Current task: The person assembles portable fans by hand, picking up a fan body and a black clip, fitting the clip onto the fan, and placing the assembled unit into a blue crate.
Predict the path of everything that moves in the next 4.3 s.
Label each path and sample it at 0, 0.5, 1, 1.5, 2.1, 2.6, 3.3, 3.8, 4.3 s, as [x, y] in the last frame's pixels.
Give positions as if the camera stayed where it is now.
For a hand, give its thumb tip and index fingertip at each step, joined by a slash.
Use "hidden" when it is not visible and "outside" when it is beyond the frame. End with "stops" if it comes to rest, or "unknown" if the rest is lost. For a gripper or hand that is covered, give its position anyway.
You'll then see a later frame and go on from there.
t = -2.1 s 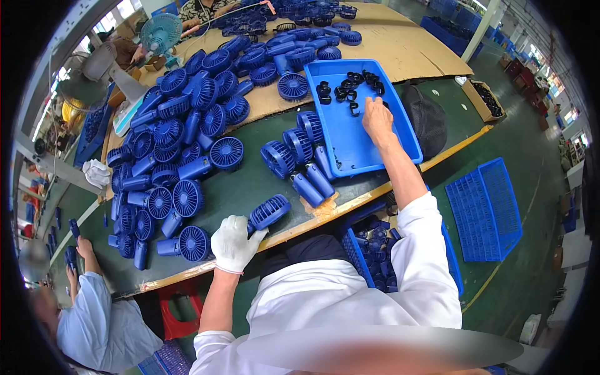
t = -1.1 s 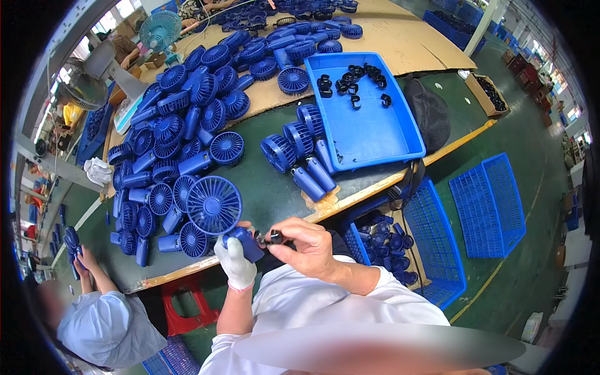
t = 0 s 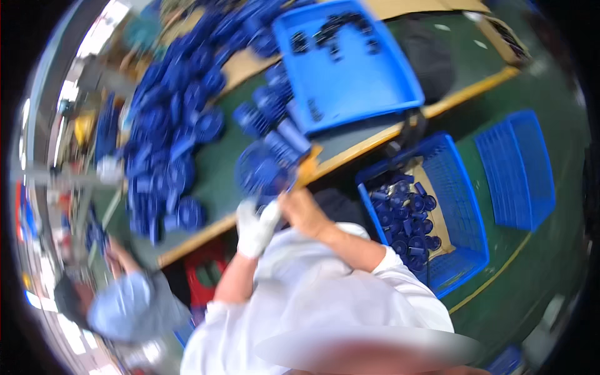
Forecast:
blue handheld fan: [263, 178] [269, 179] [247, 135] [249, 143] stops
blue handheld fan: [201, 131] [201, 131] [207, 126] [198, 119] [257, 199] [257, 197] [191, 201] [228, 191] [241, 181]
black plastic clip: hidden hidden hidden hidden hidden [323, 35] [243, 210] hidden hidden
left hand: [274, 205]/[265, 202] [250, 188]/[278, 194] [201, 145]/[192, 134] [202, 145]/[186, 131] [258, 214]/[239, 203] [259, 212]/[241, 206] [212, 219]/[219, 200] [249, 213]/[244, 209] [238, 202]/[254, 204]
right hand: [272, 198]/[277, 214] [261, 198]/[264, 177] [261, 152]/[271, 146] [328, 53]/[341, 51] [339, 55]/[343, 58] [326, 41]/[321, 34] [245, 219]/[237, 199] [248, 216]/[250, 216] [245, 190]/[244, 194]

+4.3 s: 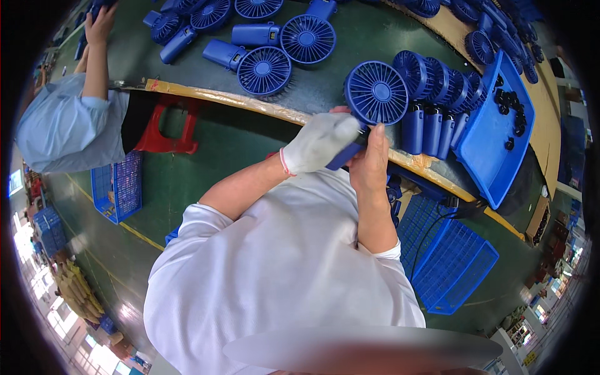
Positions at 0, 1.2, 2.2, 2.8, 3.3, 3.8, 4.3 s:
blue handheld fan: [412, 89] [398, 148] hidden hidden hidden hidden hidden
blue handheld fan: [368, 108] [377, 167] hidden hidden hidden hidden hidden
blue handheld fan: [434, 94] [421, 144] hidden hidden hidden hidden hidden
blue handheld fan: [251, 67] [251, 67] [324, 88] [379, 124] [371, 101] [368, 101] [327, 69]
black plastic clip: hidden hidden hidden hidden hidden [470, 113] [364, 138]
left hand: [352, 125]/[353, 137] [293, 149]/[276, 118] [324, 98]/[324, 60] [363, 135]/[364, 110] [357, 110]/[354, 91] [350, 110]/[343, 91] [329, 103]/[338, 94]
right hand: [369, 123]/[344, 113] [378, 186]/[389, 178] [378, 201]/[379, 203] [489, 101]/[490, 96] [496, 102]/[497, 96] [462, 118]/[479, 119] [355, 146]/[368, 134]

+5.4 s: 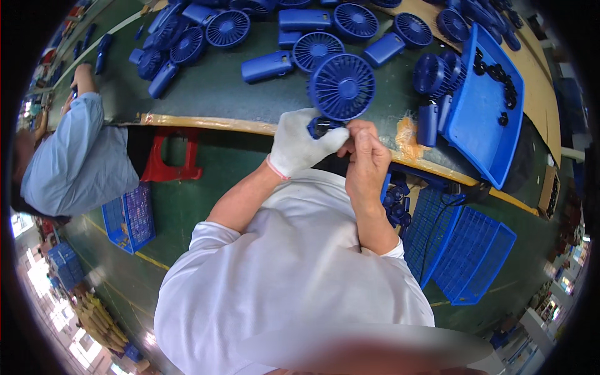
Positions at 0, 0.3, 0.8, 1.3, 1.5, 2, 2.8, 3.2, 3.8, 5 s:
blue handheld fan: [338, 97] [348, 111] [406, 102] [414, 90] stops
blue handheld fan: [402, 37] [402, 37] [402, 37] [410, 32] [415, 10] [351, 115] [316, 74] [345, 104] [362, 109] [391, 90]
black plastic clip: [325, 126] [335, 136] hidden hidden hidden hidden hidden hidden hidden hidden
black plastic clip: [516, 130] [516, 130] [516, 130] [516, 130] [516, 130] [479, 132] [366, 147] [336, 143] [359, 120] hidden
left hand: [343, 132]/[333, 128] [342, 142]/[341, 140] [382, 63]/[374, 58] [406, 46]/[385, 28] [412, 32]/[392, 10] [327, 118]/[331, 95] [307, 97]/[317, 102] [345, 150]/[340, 130] [339, 104]/[355, 145] [291, 66]/[278, 53]
right hand: [355, 131]/[338, 134] [356, 133]/[340, 129] [388, 120]/[405, 118] [405, 101]/[420, 109] [463, 107]/[470, 115] [489, 108]/[488, 106] [356, 162]/[364, 148] [343, 152]/[342, 139] [377, 116]/[347, 132] [455, 90]/[461, 101]

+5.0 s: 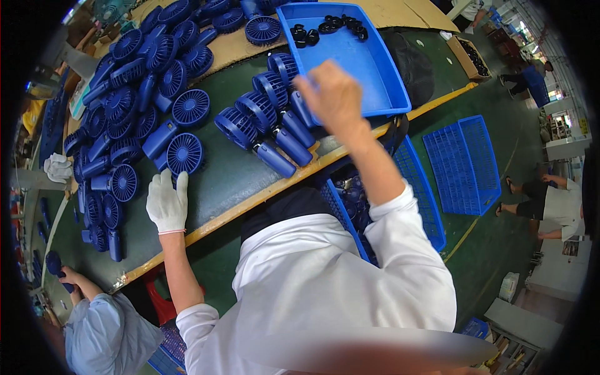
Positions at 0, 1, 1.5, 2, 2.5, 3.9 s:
blue handheld fan: [181, 160] [187, 169] [181, 167] [193, 176] [202, 176] [248, 139]
black plastic clip: hidden hidden [275, 179] [215, 202] [208, 207] hidden
left hand: [181, 176]/[167, 172] [189, 181]/[173, 179] [184, 183]/[172, 193] [197, 200]/[213, 191] [218, 199]/[218, 199] [203, 145]/[178, 136]
right hand: [296, 84]/[310, 85] [350, 55]/[350, 48] [260, 188]/[260, 182] [222, 202]/[219, 200] [225, 181]/[214, 187] [253, 176]/[262, 154]

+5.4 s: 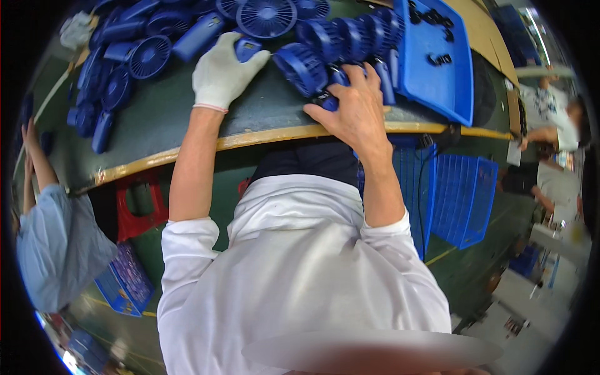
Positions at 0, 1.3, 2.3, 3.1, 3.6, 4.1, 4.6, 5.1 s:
blue handheld fan: [262, 25] [269, 56] [313, 63] [274, 53] [308, 67] [332, 68] [351, 55] [353, 43]
blue handheld fan: [311, 7] [311, 7] [311, 7] [311, 7] [311, 7] [311, 7] [311, 7] [293, 9]
black plastic clip: hidden hidden hidden [314, 102] [294, 98] [331, 88] [337, 73] hidden
left hand: [264, 54]/[235, 37] [257, 73]/[237, 48] [300, 83]/[277, 74] [274, 80]/[287, 85] [313, 96]/[304, 100] [294, 66]/[325, 96] [314, 59]/[329, 86] [290, 27]/[268, 14]
right hand: [313, 108]/[329, 91] [362, 177]/[360, 182] [432, 60]/[433, 58] [314, 113]/[316, 96] [337, 87]/[305, 97] [313, 88]/[317, 75] [346, 66]/[334, 80] [347, 58]/[361, 60]

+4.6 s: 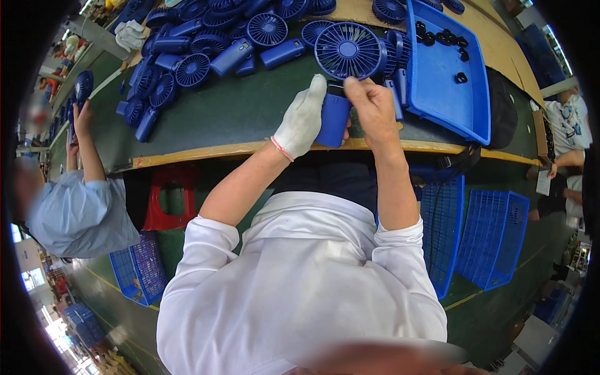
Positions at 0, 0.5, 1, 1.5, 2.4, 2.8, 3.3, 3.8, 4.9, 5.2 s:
blue handheld fan: [343, 71] [354, 64] [357, 70] stops
blue handheld fan: [308, 38] [305, 38] [286, 81] [293, 88] [272, 93] [312, 108] [317, 110] [333, 74] [337, 84] [337, 84]
blue handheld fan: [257, 37] [257, 37] [257, 37] [257, 37] [257, 37] [257, 37] [257, 37] [265, 47] [280, 106] [280, 100]
black plastic clip: [460, 78] [460, 78] [454, 72] [448, 66] [315, 141] [298, 139] hidden hidden hidden hidden
black plastic clip: hidden hidden hidden hidden hidden hidden hidden hidden [447, 59] [433, 65]
left hand: [315, 79]/[333, 104] [304, 55]/[286, 43] [280, 100]/[261, 83] [283, 101]/[266, 88] [275, 133]/[272, 119] [319, 140]/[313, 136] [293, 124]/[303, 117] [259, 68]/[242, 55] [274, 124]/[255, 109] [274, 115]/[251, 114]
right hand: [340, 82]/[335, 97] [353, 78]/[366, 80] [441, 66]/[445, 68] [440, 68]/[443, 52] [301, 151]/[308, 144] [335, 128]/[316, 140] [297, 131]/[307, 113] [334, 89]/[350, 87] [442, 55]/[444, 57] [432, 65]/[430, 62]

